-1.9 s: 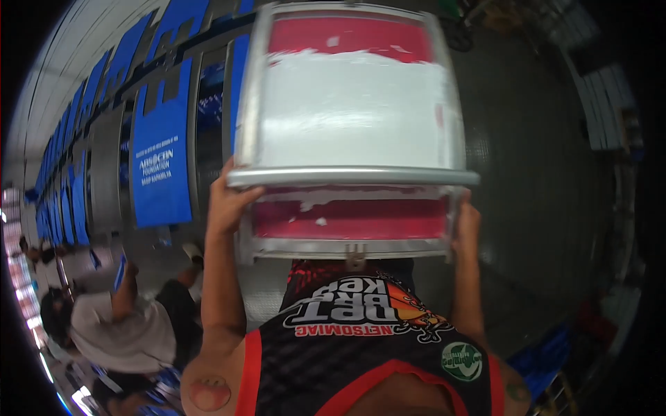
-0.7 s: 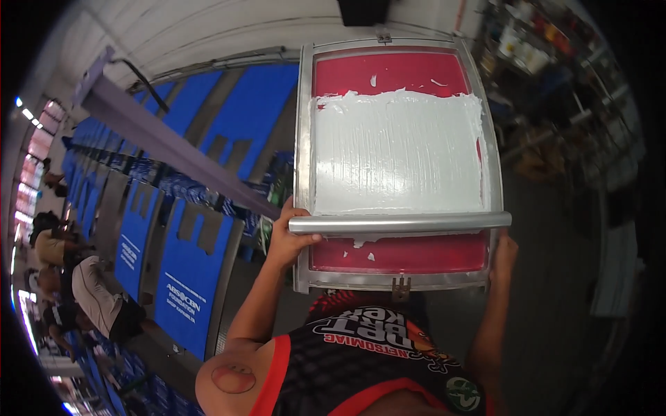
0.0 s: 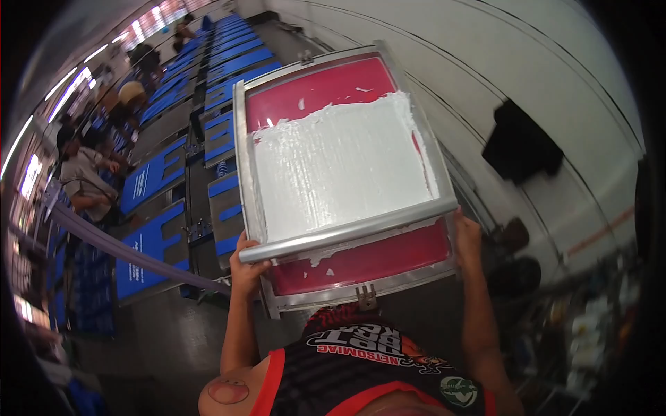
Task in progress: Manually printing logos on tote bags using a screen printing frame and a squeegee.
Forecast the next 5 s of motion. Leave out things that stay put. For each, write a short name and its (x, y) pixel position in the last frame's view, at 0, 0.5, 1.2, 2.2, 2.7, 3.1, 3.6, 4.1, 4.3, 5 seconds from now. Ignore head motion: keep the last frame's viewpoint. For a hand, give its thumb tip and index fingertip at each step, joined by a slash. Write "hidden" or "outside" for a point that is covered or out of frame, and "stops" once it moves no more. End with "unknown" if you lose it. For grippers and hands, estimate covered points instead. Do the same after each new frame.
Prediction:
aluminum screen printing frame with red mesh: (343, 179) (280, 292) hidden hidden hidden hidden hidden hidden hidden hidden
long aluminum-handled squeegee: (350, 232) (322, 380) hidden hidden hidden hidden hidden hidden hidden hidden
left hand: (269, 265)/(259, 246) outside unknown
right hand: (459, 205)/(455, 229) (462, 310)/(456, 325) unknown

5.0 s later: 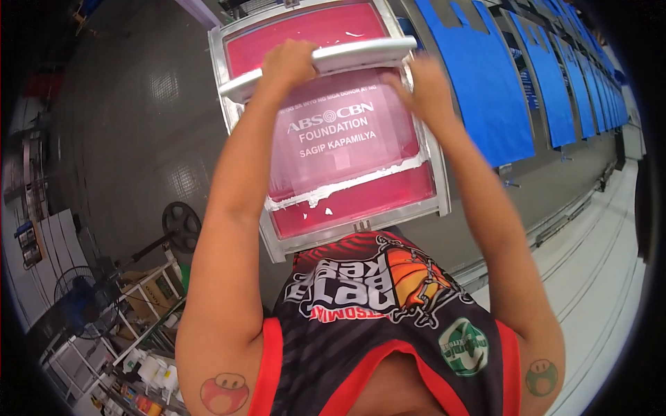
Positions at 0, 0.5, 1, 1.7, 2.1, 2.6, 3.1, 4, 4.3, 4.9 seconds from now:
aluminum screen printing frame with red mesh: (331, 127) (405, 115) (433, 104) (456, 100) (532, 94) (529, 93) (537, 96) stops
long aluminum-handled squeegee: (321, 62) (398, 37) (472, 153) (452, 139) (534, 108) (531, 103) (536, 112) (550, 130) (531, 65) (527, 59)
left hand: (307, 70)/(300, 49) (389, 45)/(381, 27) (461, 159)/(466, 148) (411, 177)/(394, 153) (518, 116)/(508, 103) (519, 118)/(509, 109) (525, 123)/(515, 113) (532, 138)/(532, 131) (511, 70)/(505, 58) (509, 63)/(504, 55)
right hand: (391, 78)/(402, 61) (456, 224)/(452, 226) (471, 206)/(468, 208) (532, 141)/(520, 147) (569, 129)/(561, 135) (563, 113)/(554, 117) (565, 116)/(558, 115) (565, 125)/(561, 119) (550, 71)/(547, 65) (545, 66)/(542, 59)

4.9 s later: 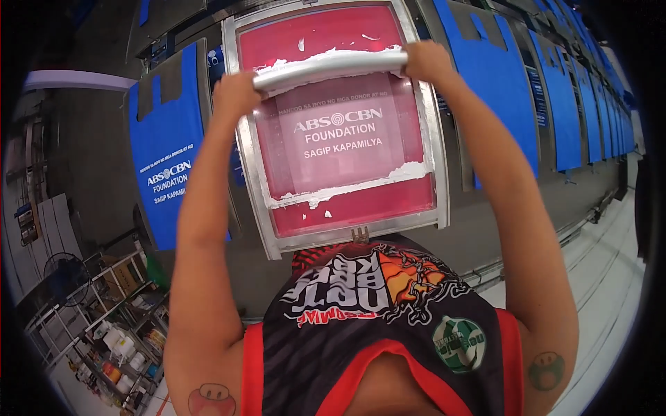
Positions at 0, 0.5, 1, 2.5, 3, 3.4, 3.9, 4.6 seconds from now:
aluminum screen printing frame with red mesh: (338, 129) (340, 128) (341, 133) (480, 113) (479, 110) (482, 118) (502, 117) (502, 117)
long aluminum-handled squeegee: (331, 68) (325, 29) (326, 41) (469, 124) (477, 119) (479, 131) (498, 158) (498, 141)
left hand: (257, 93)/(255, 82) (315, 44)/(311, 26) (311, 52)/(308, 35) (411, 135)/(400, 121) (435, 133)/(419, 122) (438, 144)/(423, 132) (450, 171)/(454, 156) (448, 145)/(456, 134)
right hand: (408, 71)/(406, 58) (360, 249)/(362, 252) (361, 249)/(357, 250) (533, 161)/(519, 168) (529, 139)/(521, 143) (534, 146)/(524, 149) (531, 150)/(529, 146) (531, 135)/(530, 134)

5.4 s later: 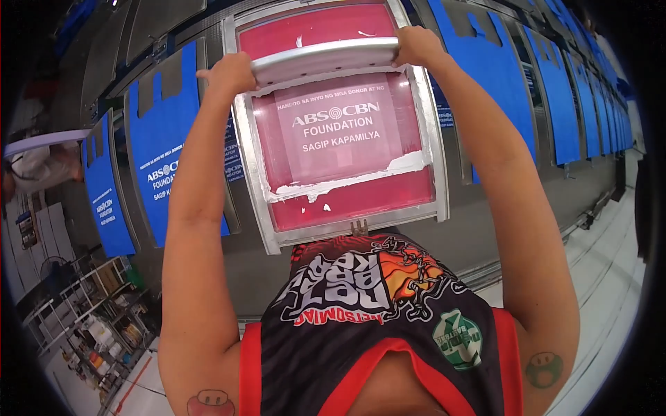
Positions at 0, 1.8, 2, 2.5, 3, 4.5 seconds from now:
aluminum screen printing frame with red mesh: (337, 125) (334, 114) (362, 113) (481, 104) stops
long aluminum-handled squeegee: (326, 57) (326, 164) (339, 158) (470, 119) (470, 113) (478, 61)
left hand: (254, 81)/(252, 67) (248, 192)/(236, 175) (254, 192)/(240, 170) (419, 127)/(406, 114) (427, 126)/(410, 115) (437, 62)/(430, 51)
right hand: (398, 64)/(400, 46) (441, 153)/(434, 160) (462, 159)/(449, 165) (535, 145)/(521, 150) (529, 131)/(518, 134) (514, 74)/(512, 66)

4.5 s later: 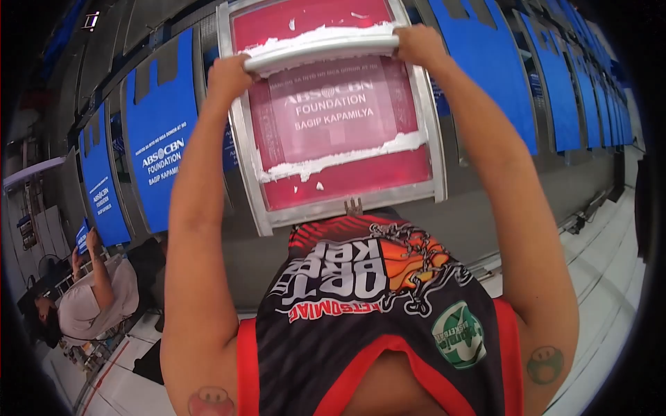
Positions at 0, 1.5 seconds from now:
long aluminum-handled squeegee: (323, 50) (321, 27)
left hand: (256, 74)/(251, 63) (313, 37)/(310, 20)
right hand: (398, 51)/(397, 41) (356, 218)/(354, 224)

